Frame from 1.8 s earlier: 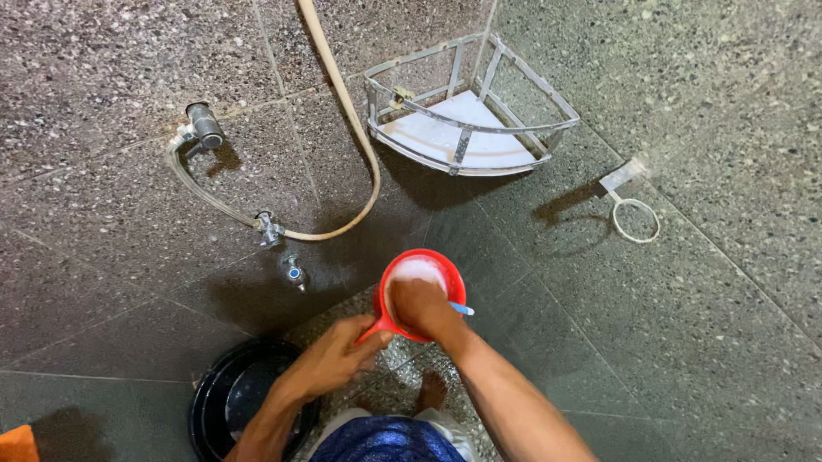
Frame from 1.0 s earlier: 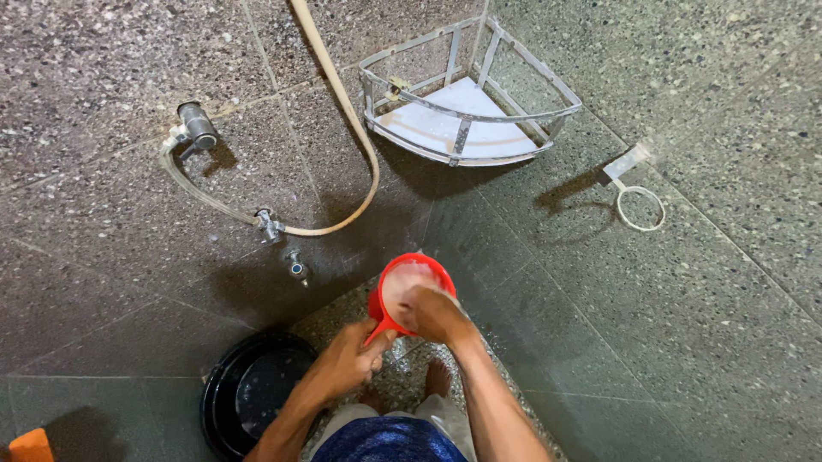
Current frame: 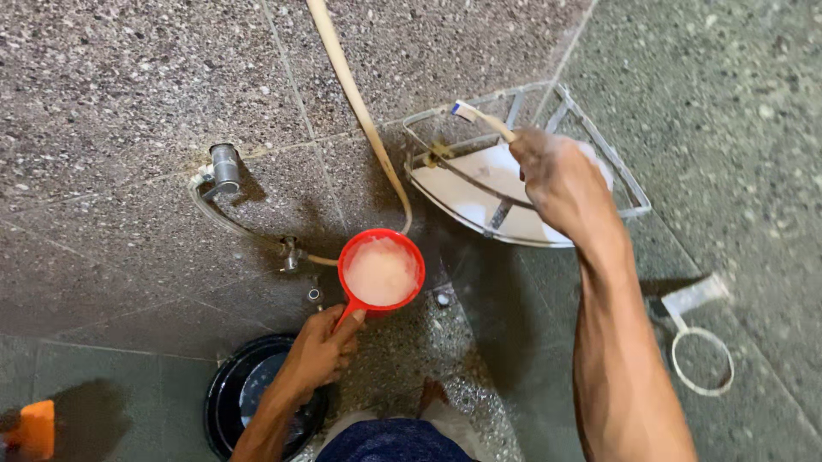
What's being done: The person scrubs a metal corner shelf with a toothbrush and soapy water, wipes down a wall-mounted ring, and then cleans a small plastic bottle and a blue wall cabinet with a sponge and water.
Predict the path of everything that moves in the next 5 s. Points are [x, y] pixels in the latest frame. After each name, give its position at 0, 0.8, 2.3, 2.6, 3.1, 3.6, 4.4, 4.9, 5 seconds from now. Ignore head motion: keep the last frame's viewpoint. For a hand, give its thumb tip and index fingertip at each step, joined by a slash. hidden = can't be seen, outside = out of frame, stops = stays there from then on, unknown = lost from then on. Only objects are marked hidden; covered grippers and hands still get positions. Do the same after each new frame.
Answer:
red plastic water dipper: [381, 271] [377, 249] [361, 246] [361, 245] [356, 246] [359, 250] stops
white and blue toothbrush: [500, 127] [471, 119] [518, 106] [505, 112] [493, 139] [463, 152] [491, 134] [502, 129] [488, 137]
left hand: [362, 314]/[362, 332] [363, 288]/[365, 307] [346, 286]/[349, 306] [347, 286]/[348, 306] [344, 287]/[346, 306] [345, 291]/[348, 310] stops
right hand: [523, 154]/[520, 150] [495, 101]/[492, 102] [535, 85]/[527, 95] [511, 117]/[512, 110] [511, 146]/[509, 145] [492, 158]/[478, 161] [518, 142]/[503, 140] [521, 138]/[512, 138] [513, 144]/[502, 140]

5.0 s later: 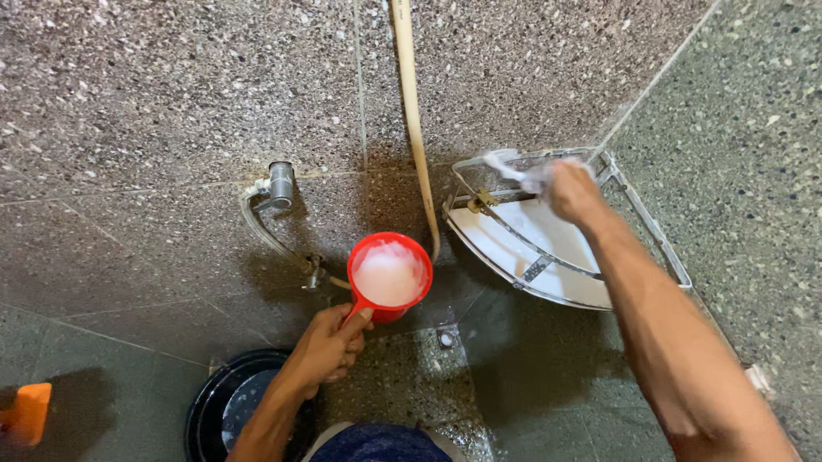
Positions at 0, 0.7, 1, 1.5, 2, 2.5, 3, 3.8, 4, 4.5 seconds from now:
white and blue toothbrush: [519, 176] [520, 175] [524, 172] [523, 169] [525, 173] [517, 171] [499, 170] [520, 179] [502, 156] [471, 158]
right hand: [543, 186]/[531, 181] [553, 184]/[539, 179] [550, 179]/[537, 176] [552, 176]/[540, 172] [556, 180]/[540, 175] [551, 177]/[538, 175] [529, 176]/[524, 178] [557, 172]/[560, 180] [538, 142]/[540, 153] [491, 126]/[501, 137]

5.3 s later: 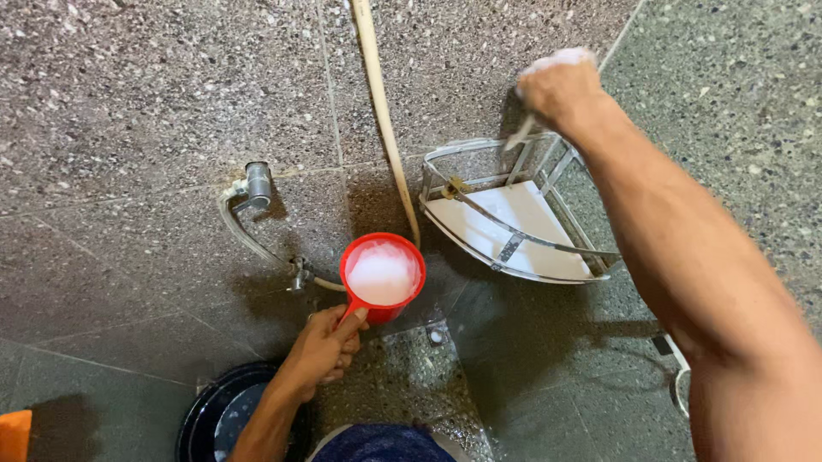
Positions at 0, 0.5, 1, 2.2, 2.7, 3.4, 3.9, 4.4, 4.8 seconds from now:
red plastic water dipper: [383, 275] [376, 273] [378, 274] [376, 269] [377, 270] [379, 270] [386, 278] [401, 310] [437, 374]
white and blue toothbrush: [524, 130] [548, 134] [589, 128] [535, 172] [538, 173] [584, 118] [540, 149] [506, 293] [482, 393]
left hand: [363, 311]/[363, 331] [360, 310]/[360, 330] [361, 312]/[361, 330] [361, 305]/[361, 325] [362, 307]/[363, 325] [362, 307]/[361, 327] [368, 317]/[368, 332] [373, 355]/[371, 364] [401, 416]/[403, 400]
right hand: [532, 103]/[541, 99] [566, 90]/[572, 99] [596, 81]/[612, 91] [561, 159]/[563, 163] [550, 154]/[556, 152] [604, 85]/[605, 88] [582, 125]/[586, 141] [405, 336]/[419, 341] [413, 357]/[420, 360]

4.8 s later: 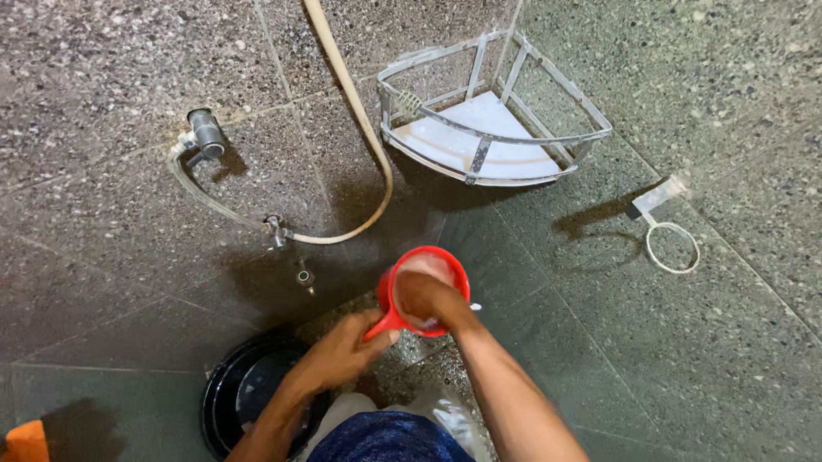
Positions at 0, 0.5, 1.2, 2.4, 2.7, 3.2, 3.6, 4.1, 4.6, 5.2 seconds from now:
red plastic water dipper: [424, 291] [468, 325] [447, 324] [387, 277] [392, 276] [399, 277] [453, 291] [507, 315] [518, 283] [526, 275]
white and blue toothbrush: [473, 307] [515, 333] [510, 308] [484, 206] [485, 202] [489, 211] [524, 221] [585, 238] [681, 266] [724, 216]
left hand: [397, 336]/[397, 325] [449, 373]/[440, 368] [438, 371]/[437, 378] [383, 316]/[382, 331] [389, 316]/[387, 329] [395, 318]/[395, 333] [437, 343]/[429, 333] [482, 358]/[467, 352] [488, 329]/[478, 336] [502, 320]/[492, 334]
right hand: [399, 289]/[408, 291] [448, 323]/[453, 322] [501, 327]/[502, 315] [500, 219]/[498, 211] [497, 209]/[498, 211] [502, 224]/[499, 222] [468, 300]/[455, 294] [477, 316]/[468, 312] [678, 307]/[667, 305] [739, 257]/[721, 266]

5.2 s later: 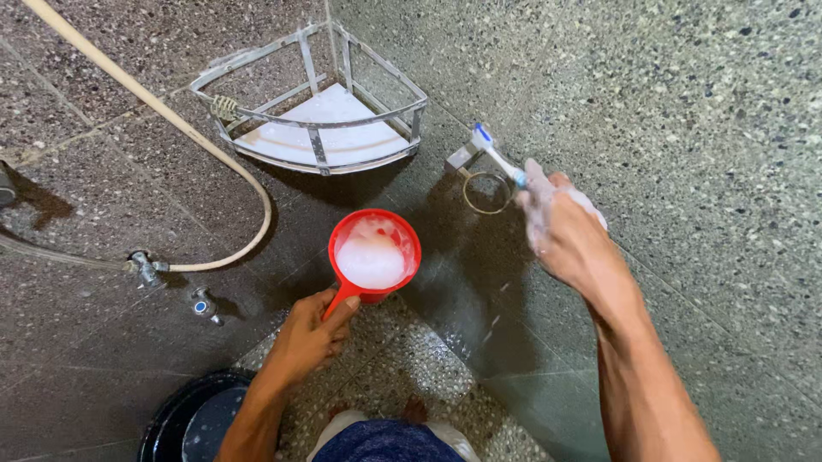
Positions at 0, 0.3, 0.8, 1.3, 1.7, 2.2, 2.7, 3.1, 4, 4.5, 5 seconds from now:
white and blue toothbrush: [506, 166] [506, 158] [496, 162] [506, 157] [489, 172] [497, 166] [510, 155] [489, 171] [496, 170] stops
right hand: [524, 196]/[518, 207] [539, 195]/[524, 176] [536, 211]/[505, 171] [549, 198]/[520, 155] [547, 206]/[507, 171] [545, 189]/[519, 162] [548, 197]/[518, 163] [536, 199]/[526, 176] [546, 215]/[520, 172] [529, 205]/[503, 177] [530, 210]/[502, 191]

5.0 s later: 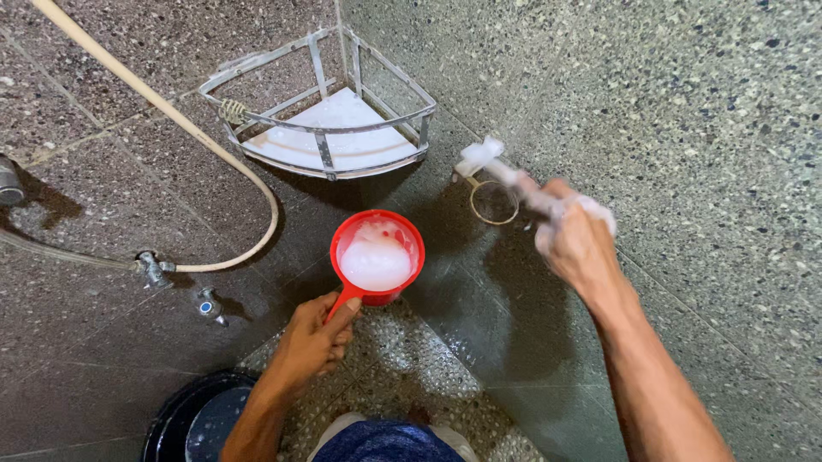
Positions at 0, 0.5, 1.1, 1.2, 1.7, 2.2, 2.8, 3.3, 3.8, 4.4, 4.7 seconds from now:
red plastic water dipper: [376, 255] [377, 258] [376, 264] [372, 262] [368, 259] [374, 256] [379, 263] [403, 271] [387, 266] stops
white and blue toothbrush: [507, 175] [499, 159] [455, 149] [477, 132] [530, 166] [495, 199] [504, 206] [507, 208] [511, 211] [516, 200] [532, 201]
left hand: [357, 300]/[359, 318] [359, 305]/[358, 323] [355, 309]/[353, 326] [350, 309]/[355, 323] [349, 304]/[348, 322] [355, 301]/[352, 321] [360, 308]/[356, 326] [376, 326]/[364, 338] [364, 315]/[359, 329] stops
right hand: [536, 219]/[508, 199] [545, 165]/[522, 145] [489, 100]/[479, 109] [489, 101]/[475, 111] [569, 209]/[543, 177] [534, 243]/[515, 202] [548, 262]/[523, 227] [425, 295]/[426, 298] [526, 252]/[526, 230] [536, 229]/[536, 212] [545, 235]/[542, 216]

